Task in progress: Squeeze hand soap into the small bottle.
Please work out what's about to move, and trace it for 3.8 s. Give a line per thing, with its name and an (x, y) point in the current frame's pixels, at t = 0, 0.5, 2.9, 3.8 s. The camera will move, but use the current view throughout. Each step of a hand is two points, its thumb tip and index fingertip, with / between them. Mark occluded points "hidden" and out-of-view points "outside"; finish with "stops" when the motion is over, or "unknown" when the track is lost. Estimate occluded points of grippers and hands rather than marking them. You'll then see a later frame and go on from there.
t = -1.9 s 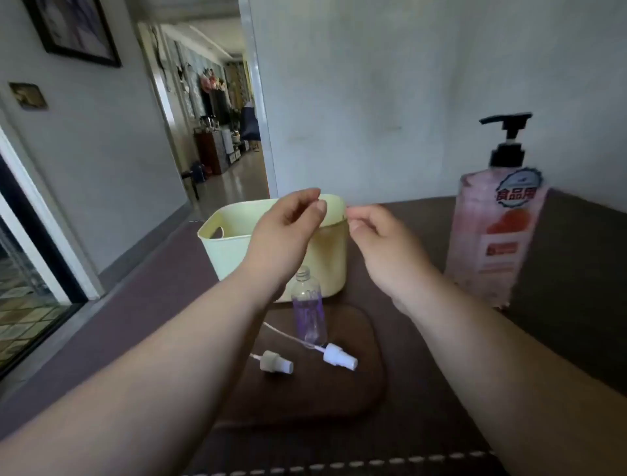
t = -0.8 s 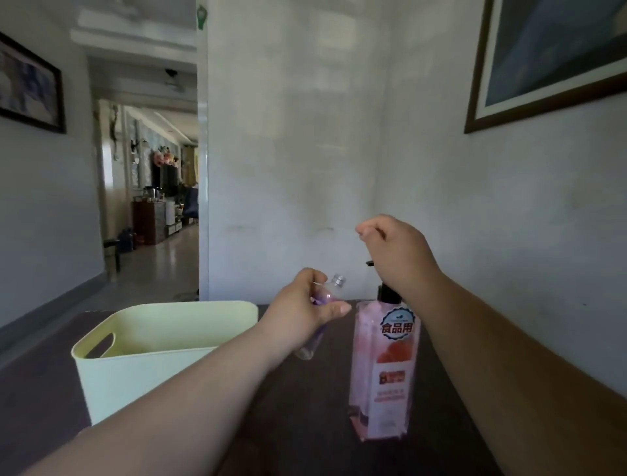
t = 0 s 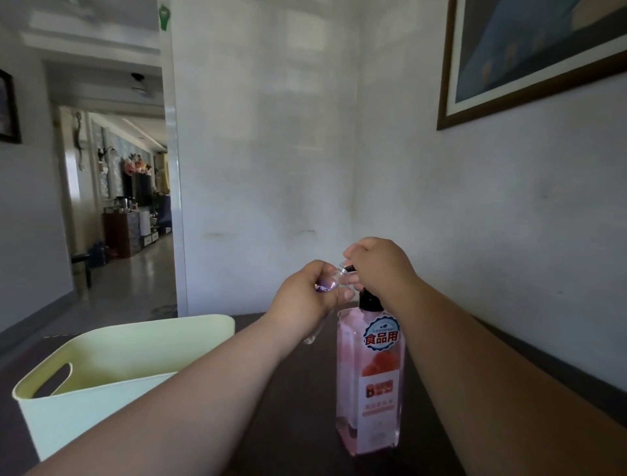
small clear purple bottle: (326, 300) (328, 299) (330, 289) (332, 281)
left hand: (351, 290)/(338, 277) (354, 290)/(343, 278) (353, 293)/(349, 277) (357, 292)/(355, 268)
right hand: (356, 252)/(346, 258) (356, 256)/(352, 262) (354, 273)/(350, 282) (349, 273)/(353, 274)

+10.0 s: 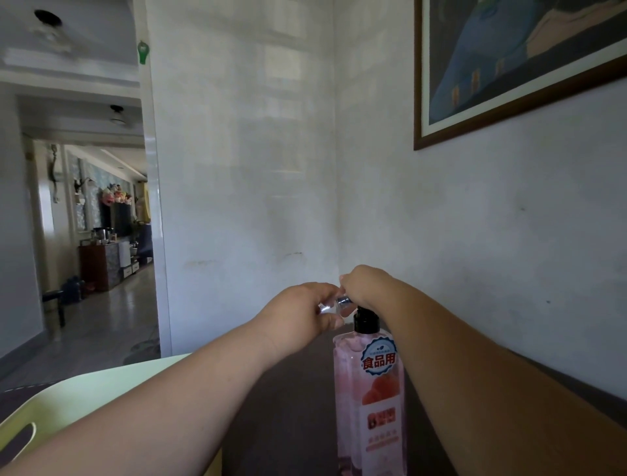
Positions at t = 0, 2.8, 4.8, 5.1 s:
left hand: (340, 315)/(343, 296) (342, 317)/(352, 291) (342, 309)/(347, 282) (342, 310)/(350, 285)

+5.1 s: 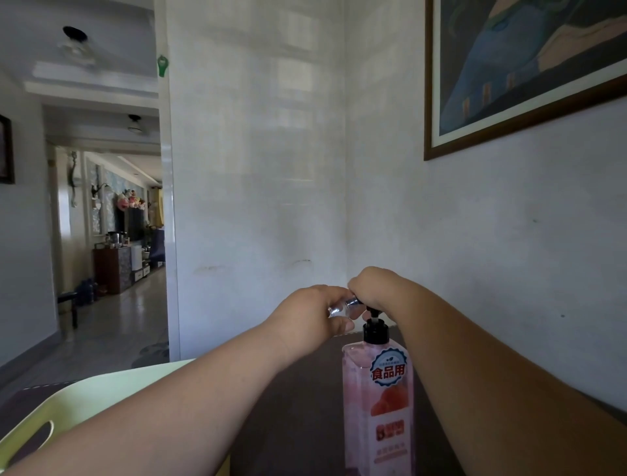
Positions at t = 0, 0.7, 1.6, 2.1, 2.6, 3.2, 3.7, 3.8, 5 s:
left hand: (352, 319)/(359, 294) (351, 320)/(359, 298) (353, 318)/(361, 295) (351, 326)/(359, 301) (352, 320)/(359, 295) (351, 325)/(358, 302) (351, 321)/(359, 296) (350, 325)/(360, 301) (353, 327)/(360, 307)
right hand: (358, 297)/(361, 310) (357, 291)/(358, 305) (353, 277)/(356, 293) (357, 308)/(359, 303) (354, 293)/(353, 308) (354, 301)/(355, 304) (351, 297)/(349, 308) (351, 300)/(349, 305) (355, 303)/(355, 304)

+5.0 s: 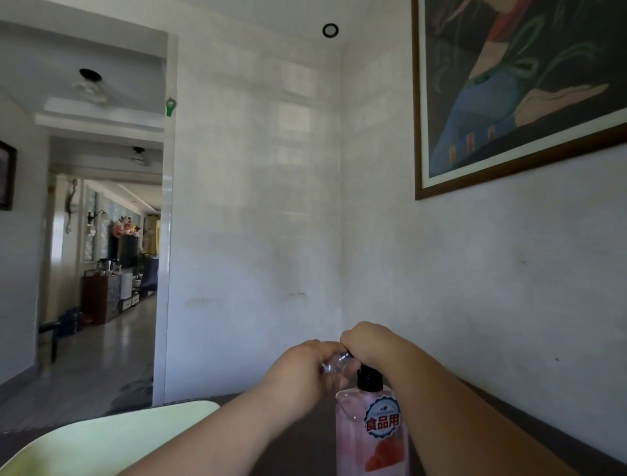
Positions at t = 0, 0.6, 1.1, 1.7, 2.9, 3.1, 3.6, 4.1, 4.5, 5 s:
left hand: (347, 373)/(354, 352) (345, 365)/(351, 342) (345, 369)/(352, 346) (346, 364)/(352, 344) (341, 368)/(354, 349) (347, 367)/(349, 339) (346, 367)/(335, 320) (345, 373)/(348, 349) (346, 377)/(326, 305) (348, 378)/(327, 329)
right hand: (349, 346)/(349, 346) (348, 330)/(348, 340) (350, 349)/(350, 353) (352, 354)/(354, 358) (347, 353)/(347, 352) (343, 357)/(347, 354) (352, 337)/(348, 349) (348, 347)/(348, 356) (344, 348)/(350, 353) (350, 351)/(354, 360)

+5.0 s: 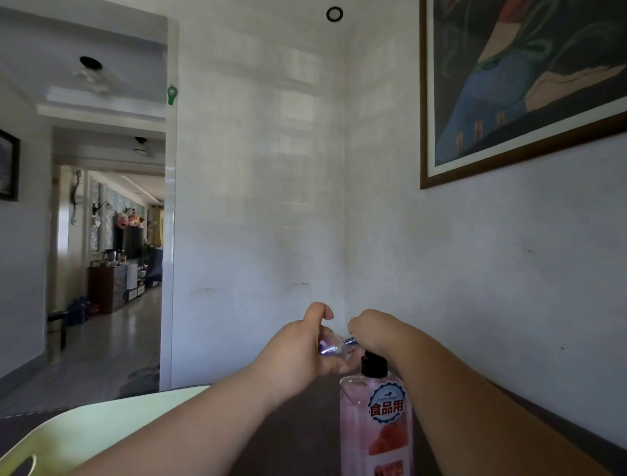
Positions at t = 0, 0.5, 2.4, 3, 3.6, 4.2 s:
left hand: (352, 364)/(331, 316) (349, 366)/(332, 339) (348, 364)/(333, 335) (349, 363)/(334, 336) (348, 356)/(333, 328) (348, 364)/(332, 336)
right hand: (354, 338)/(358, 347) (355, 322)/(355, 332) (352, 327)/(352, 334) (357, 332)/(355, 345) (350, 317)/(351, 328) (352, 332)/(352, 335)

